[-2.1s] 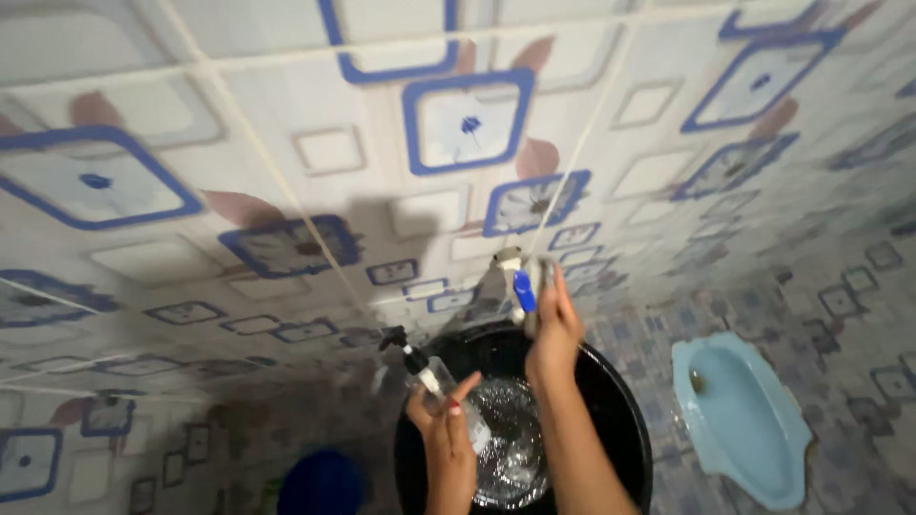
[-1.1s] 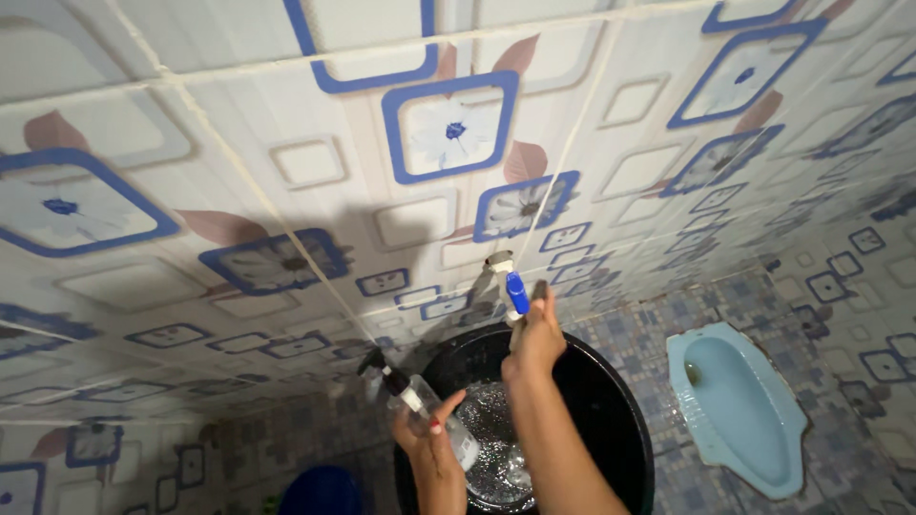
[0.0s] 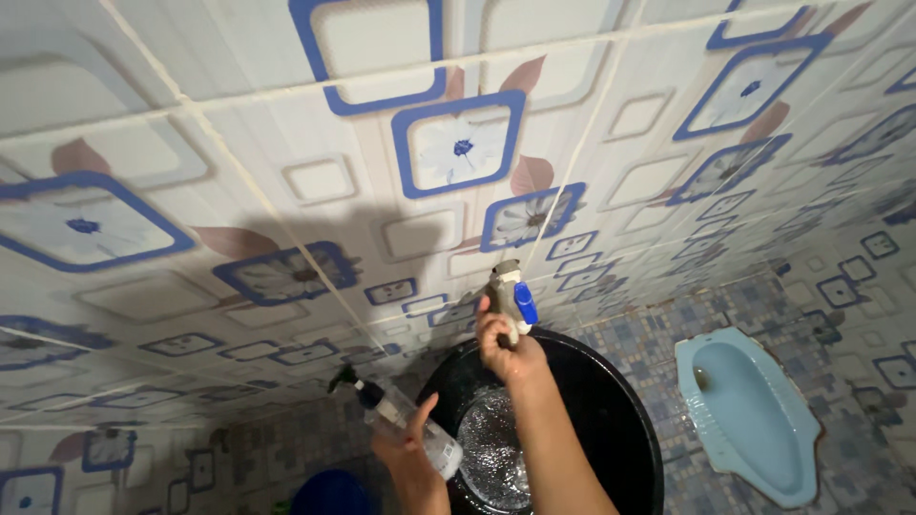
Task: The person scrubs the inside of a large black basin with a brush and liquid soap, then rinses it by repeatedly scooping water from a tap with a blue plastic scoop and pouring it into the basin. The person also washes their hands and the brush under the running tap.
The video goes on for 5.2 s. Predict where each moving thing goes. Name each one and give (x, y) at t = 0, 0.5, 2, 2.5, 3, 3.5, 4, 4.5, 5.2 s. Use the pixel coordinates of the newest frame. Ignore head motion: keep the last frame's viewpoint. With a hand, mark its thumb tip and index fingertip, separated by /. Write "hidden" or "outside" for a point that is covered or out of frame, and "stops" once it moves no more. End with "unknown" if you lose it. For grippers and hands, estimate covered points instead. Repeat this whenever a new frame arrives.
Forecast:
clear soap pump bottle: (406, 423) (395, 431) (384, 433) (399, 443) (402, 444) (393, 442) (405, 463) (422, 443) (405, 450)
scrub brush: (502, 309) (519, 330) (598, 345) (538, 293) (520, 343) (515, 329) (511, 336) (536, 343) (541, 337)
left hand: (403, 436)/(428, 407) (394, 443)/(417, 409) (386, 450)/(412, 415) (396, 458)/(421, 424) (399, 459)/(429, 424) (390, 465)/(420, 425) (401, 482)/(427, 435) (416, 462)/(432, 423) (402, 458)/(426, 427)
right hand: (504, 319)/(488, 304) (522, 328)/(504, 310) (609, 349)/(604, 322) (535, 304)/(540, 269) (536, 340)/(533, 314) (517, 332)/(505, 313) (520, 337)/(510, 319) (532, 333)/(570, 327) (541, 335)/(567, 335)

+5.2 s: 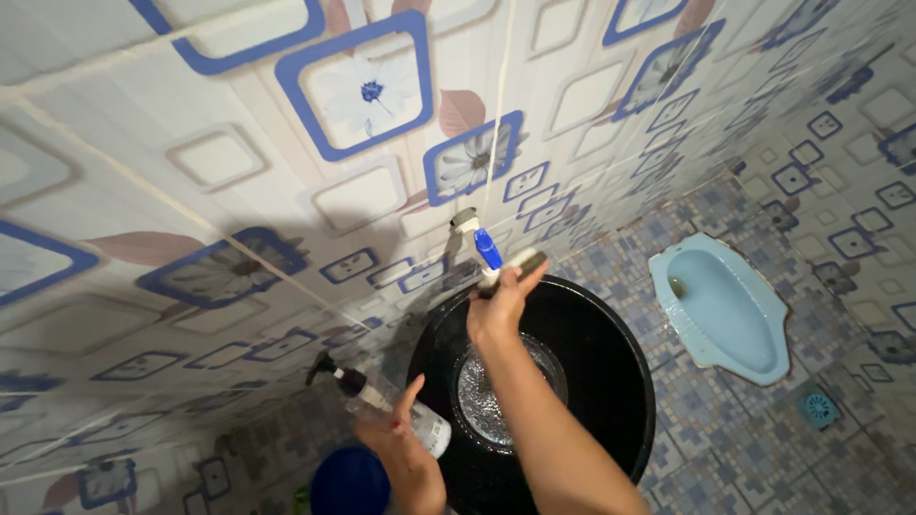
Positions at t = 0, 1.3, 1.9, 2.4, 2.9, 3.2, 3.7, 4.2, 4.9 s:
clear soap pump bottle: (394, 413) (398, 411) (406, 407) (399, 422) (410, 430) (405, 438) (434, 432) (452, 410) (432, 422)
scrub brush: (514, 272) (470, 289) (465, 271) (463, 274) (461, 265) (517, 254) (474, 230) (483, 271) (463, 218)
left hand: (391, 423)/(412, 385) (396, 419)/(419, 379) (433, 423)/(348, 390) (423, 416)/(372, 392) (432, 418)/(389, 401) (428, 429)/(381, 407) (459, 427)/(411, 399) (474, 408)/(428, 378) (456, 418)/(414, 385)
right hand: (513, 269)/(540, 264) (475, 295)/(464, 291) (471, 275)/(468, 268) (466, 274)/(454, 262) (468, 255)/(456, 255) (520, 246)/(503, 244) (474, 239)/(465, 213) (490, 278)/(477, 241) (489, 240)/(459, 221)

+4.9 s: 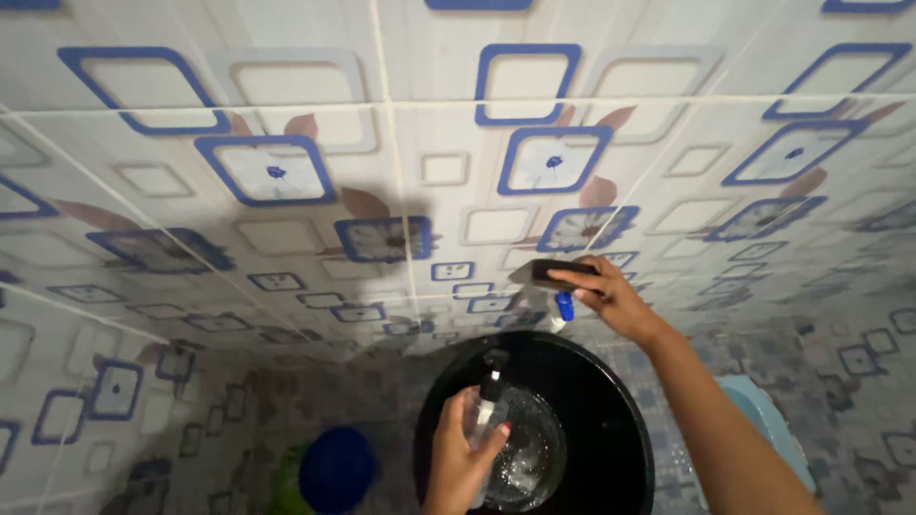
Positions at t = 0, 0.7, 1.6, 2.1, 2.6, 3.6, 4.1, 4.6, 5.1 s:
clear soap pump bottle: (484, 423) (480, 418) (513, 413) (499, 387) (477, 399) (540, 375) (512, 374) (524, 366) (507, 369)
scrub brush: (564, 273) (573, 299) (587, 349) (530, 378) (506, 392) (481, 353) (471, 338) (481, 331) (464, 340)
left hand: (506, 428)/(479, 388) (495, 414)/(481, 381) (501, 366)/(533, 369) (485, 343)/(514, 345) (468, 356)/(492, 362) (534, 333)/(545, 338) (511, 342)/(501, 332) (524, 333)/(507, 323) (504, 336)/(490, 328)
right hand: (577, 298)/(559, 274) (568, 328)/(566, 292) (573, 362)/(586, 332) (561, 291)/(576, 312) (539, 306)/(557, 304) (562, 347)/(545, 350) (562, 347)/(550, 340) (629, 308)/(611, 303) (550, 324)/(545, 325)

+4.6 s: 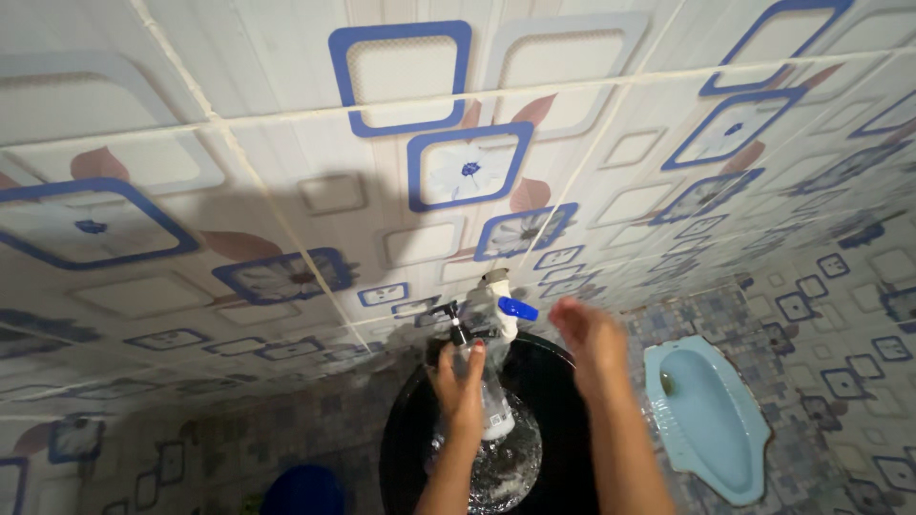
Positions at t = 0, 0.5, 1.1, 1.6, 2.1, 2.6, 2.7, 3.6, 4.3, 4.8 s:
clear soap pump bottle: (485, 383) (467, 390) (528, 358) (455, 404) (486, 405) (515, 352) (497, 364) (479, 367) (486, 375) (500, 347)
scrub brush: (435, 353) (415, 367) hidden hidden hidden (529, 328) (513, 336) (496, 341) (506, 354) (454, 317)
left hand: (480, 348)/(461, 339) (459, 354)/(445, 348) (498, 317)/(520, 312) (427, 377)/(434, 377) (463, 385)/(475, 391) (491, 336)/(506, 334) (470, 350)/(493, 345) (447, 363)/(474, 349) (456, 359)/(486, 355) (504, 340)/(480, 327)
right hand: (582, 306)/(565, 304) (508, 332)/(502, 334) (546, 291)/(520, 298) (500, 301)/(492, 297) (504, 305)/(499, 308) (535, 299)/(522, 301) (530, 298)/(519, 293) (518, 323)/(511, 323) (555, 279)/(552, 295) (521, 295)/(513, 299)

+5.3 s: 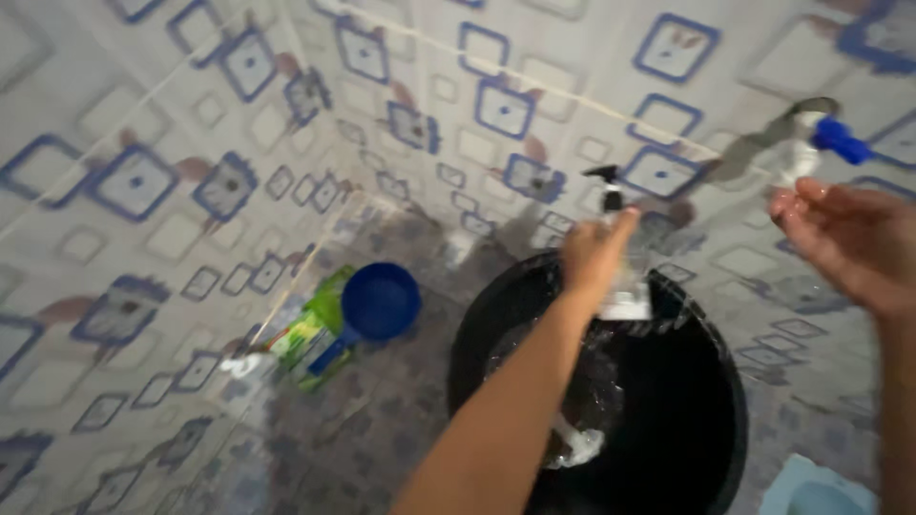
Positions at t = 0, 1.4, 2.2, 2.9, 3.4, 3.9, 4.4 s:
clear soap pump bottle: (623, 257) (298, 305) (309, 339) stops
scrub brush: (651, 233) (318, 300) (330, 331) stops
blue plastic scoop: (379, 302) (379, 302) (379, 302) (381, 310) (397, 318) (505, 260) (667, 301)
left hand: (635, 213)/(616, 245) (310, 306)/(286, 300) (670, 236)/(677, 250) (375, 340)/(346, 339) (365, 334)/(348, 331) (461, 294)/(439, 279) (629, 351)/(594, 321)
right hand: (814, 195)/(791, 204) (319, 288)/(316, 284) (732, 207)/(733, 212) (640, 279)/(635, 274) (676, 254)/(667, 250) (717, 235)/(698, 228) (638, 375)/(613, 373)

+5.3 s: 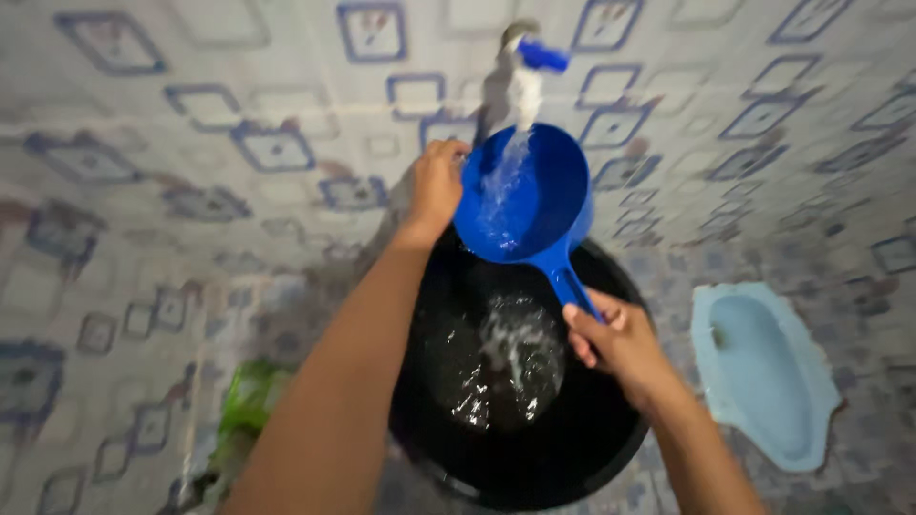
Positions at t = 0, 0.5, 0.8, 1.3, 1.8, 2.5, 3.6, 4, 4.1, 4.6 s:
blue plastic scoop: (524, 196) (404, 327) (456, 284) (477, 221) (463, 210) (483, 431) (504, 247) (506, 239) (485, 245) (531, 390)
left hand: (453, 164)/(462, 153) (396, 341)/(397, 343) (431, 323)/(434, 323) (477, 212)/(457, 216) (465, 236)/(451, 228) (448, 405)/(457, 413) (478, 214)/(470, 189) (470, 186)/(471, 186) (453, 180)/(460, 189) (459, 382)/(457, 395)
right hand: (567, 310)/(566, 321) (470, 417)/(465, 376) (503, 342)/(506, 355) (495, 283)/(484, 284) (450, 303)/(463, 311) outside (543, 327)/(529, 321) (544, 319)/(530, 314) (550, 319)/(537, 313) outside

